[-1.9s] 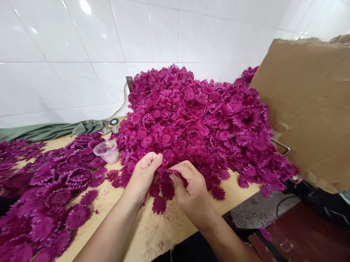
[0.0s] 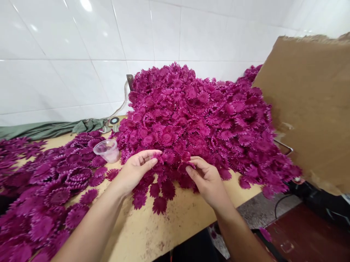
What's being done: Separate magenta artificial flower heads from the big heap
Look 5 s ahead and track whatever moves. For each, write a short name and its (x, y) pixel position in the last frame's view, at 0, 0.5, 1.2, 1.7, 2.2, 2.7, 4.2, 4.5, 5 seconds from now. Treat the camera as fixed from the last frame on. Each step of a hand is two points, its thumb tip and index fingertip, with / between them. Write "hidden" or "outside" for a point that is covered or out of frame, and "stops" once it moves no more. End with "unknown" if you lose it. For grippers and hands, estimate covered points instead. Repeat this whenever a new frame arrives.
magenta flower head stack: (186, 165) (167, 162) (170, 157) (176, 162) (171, 154) hidden hidden hidden hidden
magenta flower head: hidden hidden hidden hidden hidden (173, 180) (174, 211) stops
magenta flower head stack: hidden hidden hidden hidden hidden hidden (160, 161) (171, 158) (168, 162)
left hand: (164, 159)/(161, 155) (168, 157)/(154, 167) (162, 156)/(162, 150) (180, 164)/(182, 162) (170, 149)/(166, 152) (146, 131)/(143, 138) (154, 145)/(149, 162) (156, 154)/(153, 151) (171, 160)/(158, 168)
right hand: (186, 168)/(184, 167) (171, 172)/(166, 171) (178, 159)/(177, 156) (179, 156)/(186, 169) (175, 159)/(176, 164) (181, 170)/(180, 176) (171, 162)/(169, 165) (177, 164)/(173, 166) (175, 171)/(171, 173)

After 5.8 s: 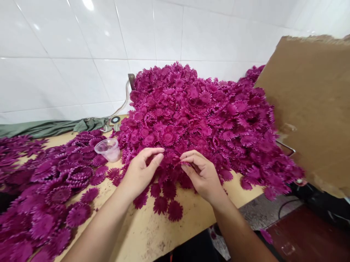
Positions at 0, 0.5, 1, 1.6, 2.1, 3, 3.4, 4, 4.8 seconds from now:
magenta flower head stack: (173, 159) (175, 159) (174, 157) (175, 160) (173, 163) (182, 158) hidden hidden hidden
left hand: (165, 156)/(166, 153) (177, 160)/(174, 161) (176, 158)/(172, 160) (175, 156)/(166, 164) (174, 153)/(161, 167) (185, 163)/(186, 161) (155, 135)/(151, 140) (153, 138)/(168, 146) (175, 151)/(172, 152)
right hand: (183, 164)/(180, 166) (183, 168)/(180, 169) (181, 167)/(178, 167) (182, 166)/(179, 165) (175, 165)/(173, 165) (183, 152)/(188, 167) (182, 168)/(186, 174) (194, 149)/(196, 165) (179, 158)/(180, 159)

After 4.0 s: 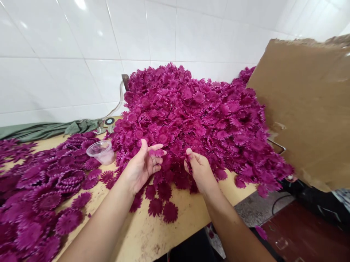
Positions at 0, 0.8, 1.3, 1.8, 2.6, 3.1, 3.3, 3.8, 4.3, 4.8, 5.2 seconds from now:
left hand: (147, 139)/(162, 146) (168, 152)/(166, 153) (154, 145)/(154, 145) (178, 158)/(181, 155) (181, 160)/(185, 157) (156, 135)/(155, 137) (163, 146)/(165, 139) (185, 160)/(188, 159) (161, 148)/(162, 138) (193, 165)/(197, 160) (173, 146)/(173, 147)
right hand: (188, 149)/(191, 165) (173, 159)/(174, 160) (183, 151)/(181, 149) (180, 153)/(180, 159) (181, 156)/(184, 164) (182, 162)/(186, 166) (186, 158)/(187, 161) (186, 155)/(188, 165) (192, 163)/(191, 161) (194, 156)/(194, 169) (183, 173)/(186, 179)

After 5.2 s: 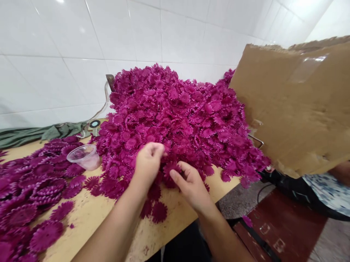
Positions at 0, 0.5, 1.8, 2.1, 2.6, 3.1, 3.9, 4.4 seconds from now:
magenta flower head stack: hidden hidden hidden (174, 173) (180, 163) (176, 160) (180, 160) (176, 163)
left hand: (161, 146)/(161, 148) (168, 158)/(172, 156) (178, 165)/(183, 165) (155, 144)/(157, 148) (174, 165)/(179, 161) (174, 161)/(176, 160) (181, 162)/(184, 163) (179, 159)/(176, 167)
right hand: (170, 172)/(173, 178) (180, 162)/(181, 166) (182, 157)/(183, 170) (174, 171)/(176, 179) (177, 162)/(176, 166) (175, 161)/(175, 167) (182, 155)/(186, 169) (176, 163)/(180, 171)

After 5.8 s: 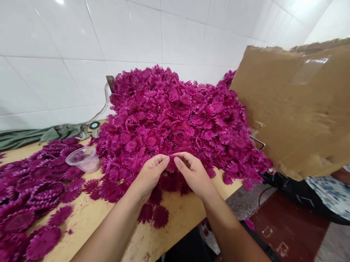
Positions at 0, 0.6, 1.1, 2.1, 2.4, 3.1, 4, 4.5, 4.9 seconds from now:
magenta flower head stack: (171, 162) (174, 164) (171, 162) (187, 158) (185, 161) (165, 154) (163, 157) (168, 155) (165, 157)
left hand: (174, 157)/(169, 165) (178, 163)/(172, 171) (176, 158)/(169, 169) (186, 164)/(187, 156) (184, 162)/(186, 164) (170, 159)/(164, 147) (167, 153)/(165, 148) (169, 156)/(167, 162) (167, 157)/(162, 165)
right hand: (174, 158)/(172, 159) (182, 154)/(177, 156) (170, 162)/(173, 163) (188, 156)/(195, 165) (185, 155)/(190, 167) (179, 152)/(179, 147) (161, 157)/(165, 160) (169, 151)/(169, 154) (165, 156)/(166, 159)

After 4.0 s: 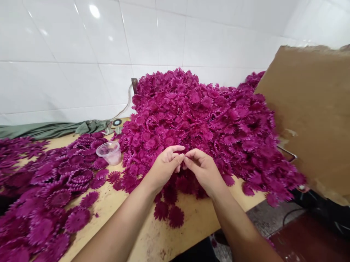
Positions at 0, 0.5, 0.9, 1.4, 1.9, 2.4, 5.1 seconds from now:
magenta flower head stack: (184, 158) (190, 156) (186, 158) (173, 163) (176, 161) (189, 160) hidden
left hand: (189, 154)/(185, 149) (191, 157)/(188, 163) (187, 158)/(182, 166) (177, 167)/(175, 164) (177, 161)/(177, 158) (189, 162)/(191, 166) (112, 159)/(113, 160)
right hand: (182, 157)/(185, 161) (191, 153)/(190, 155) (187, 158)/(186, 161) (201, 150)/(204, 149) (191, 157)/(195, 153) (188, 154)/(191, 153) unknown

